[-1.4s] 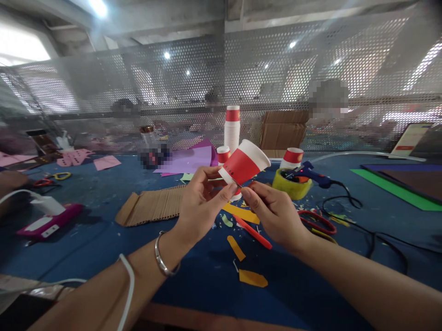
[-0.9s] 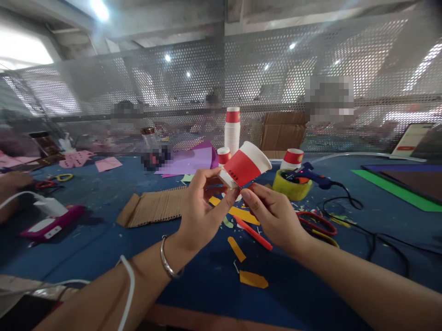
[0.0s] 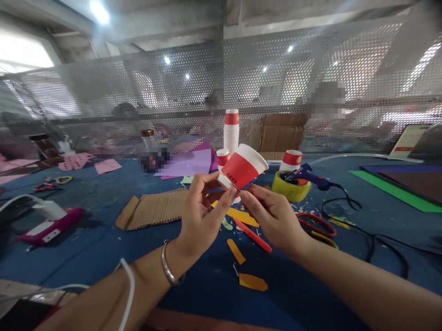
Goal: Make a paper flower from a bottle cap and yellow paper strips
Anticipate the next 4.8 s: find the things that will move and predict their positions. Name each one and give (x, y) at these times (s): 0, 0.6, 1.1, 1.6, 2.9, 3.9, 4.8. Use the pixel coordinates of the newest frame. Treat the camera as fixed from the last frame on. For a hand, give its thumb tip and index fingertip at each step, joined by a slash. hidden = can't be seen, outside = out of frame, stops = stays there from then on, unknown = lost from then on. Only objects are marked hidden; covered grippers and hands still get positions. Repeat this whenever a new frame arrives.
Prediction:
red and white paper cup: (242, 169) (242, 170) (241, 171) (202, 193) stops
round white paper cup base: hidden hidden hidden (230, 183) (230, 192) (233, 198) (230, 201)
left hand: (235, 191)/(226, 179) (237, 195)/(226, 180) (236, 196)/(225, 178) (239, 197)/(226, 181) (220, 178)/(231, 183) (223, 186)/(233, 188) (222, 187)/(230, 190)
right hand: (240, 193)/(253, 212) (240, 192)/(251, 212) (238, 190)/(251, 212) (240, 188)/(250, 210) (241, 189)/(248, 198) (241, 191)/(249, 202) (240, 192)/(249, 206)

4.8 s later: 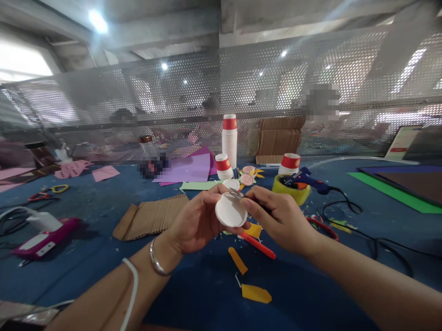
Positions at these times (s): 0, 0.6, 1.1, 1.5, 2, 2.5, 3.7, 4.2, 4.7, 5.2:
round white paper cup base: (231, 211) (234, 210) (241, 216) (241, 218) (238, 217) (236, 203) (240, 215) (239, 216) (238, 219) (235, 210)
small craft knife: (245, 198) (248, 200) (253, 202) (254, 204) (254, 206) (254, 199) (255, 204) (254, 204) (256, 207) (262, 192)
left hand: (223, 197)/(231, 199) (226, 200)/(232, 199) (235, 205)/(239, 206) (234, 203)/(240, 206) (231, 201)/(240, 205) (228, 191)/(239, 191) (233, 196)/(243, 205) (231, 199)/(245, 205) (229, 200)/(245, 209) (235, 200)/(242, 195)
right hand: (241, 200)/(250, 214) (244, 203)/(253, 217) (251, 206)/(260, 221) (252, 208)/(262, 222) (251, 208)/(260, 224) (251, 202)/(259, 214) (254, 207)/(259, 218) (253, 209)/(259, 221) (254, 208)/(262, 222) (261, 195)/(267, 205)

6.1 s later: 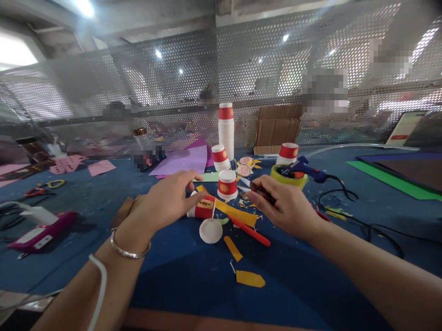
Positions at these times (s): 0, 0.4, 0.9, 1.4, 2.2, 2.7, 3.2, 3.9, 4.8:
red and white paper cup: (202, 207) (220, 178) (227, 177) (238, 176) (289, 139) (291, 138) (290, 142) (287, 151) (287, 151)
red and white paper cup: (227, 186) (227, 186) (227, 186) (227, 186) (227, 186) (227, 186) (227, 186) (217, 189) (220, 172)
small craft knife: (253, 187) (254, 185) (254, 184) (263, 180) (299, 133) (300, 129) (273, 147) (229, 177) (260, 176)
left hand: (207, 194)/(202, 186) (209, 181)/(210, 163) (220, 189)/(225, 189) (232, 192)/(226, 191) (229, 194)/(221, 175) (228, 193)/(220, 174) (223, 188)/(216, 172) (213, 187)/(209, 171) (227, 184)/(219, 172)
right hand: (248, 192)/(256, 195) (245, 190)/(257, 193) (248, 188)/(250, 186) (249, 183)/(250, 185) (289, 128)/(291, 127) (295, 117)/(294, 113) unknown

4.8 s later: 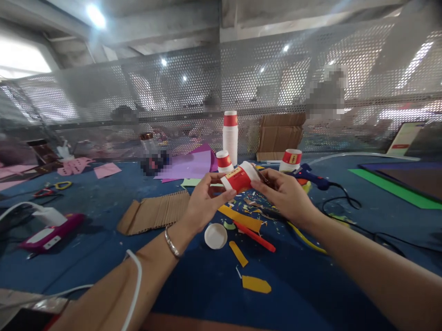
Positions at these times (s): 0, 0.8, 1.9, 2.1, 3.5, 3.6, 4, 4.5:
red and white paper cup: (240, 178) (232, 172) (235, 172) (238, 173) (247, 179) (248, 179) (248, 178) (252, 179)
small craft knife: (266, 182) (244, 192) (242, 193) (243, 195) (252, 202) (252, 202) (249, 200) (248, 203)
left hand: (235, 189)/(227, 177) (231, 187)/(218, 178) (234, 190)/(216, 177) (238, 196)/(222, 181) (244, 197)/(227, 184) (244, 197)/(228, 184) (242, 200)/(231, 184) (241, 199)/(235, 184)
right hand: (250, 181)/(252, 184) (247, 188)/(251, 204) (242, 188)/(247, 210) (242, 187)/(246, 210) (240, 187)/(247, 205) (239, 187)/(247, 206) (241, 188)/(248, 207) (243, 186)/(250, 210)

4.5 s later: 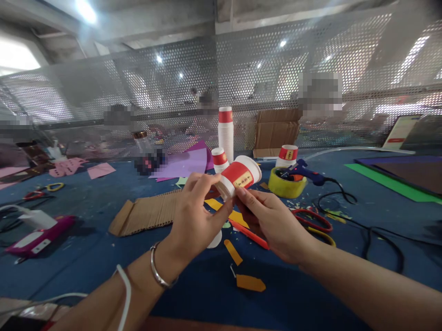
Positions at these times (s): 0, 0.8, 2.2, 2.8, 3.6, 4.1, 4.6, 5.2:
right hand: (233, 184)/(242, 208) (234, 183)/(240, 206) (233, 190)/(240, 214) (233, 190)/(241, 215) (234, 190)/(245, 216) stops

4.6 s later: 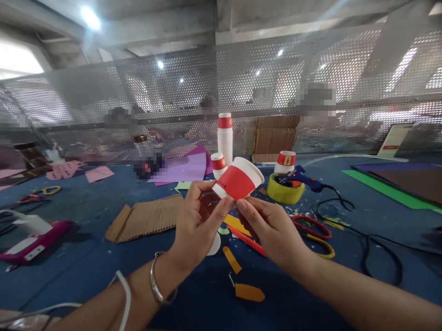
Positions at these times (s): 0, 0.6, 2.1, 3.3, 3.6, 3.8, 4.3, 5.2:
left hand: (231, 197)/(223, 189) (235, 204)/(220, 184) (234, 208)/(225, 191) (236, 211)/(222, 185) (233, 201)/(224, 187) (236, 208)/(224, 184) (236, 210)/(226, 185) (231, 211)/(223, 190)

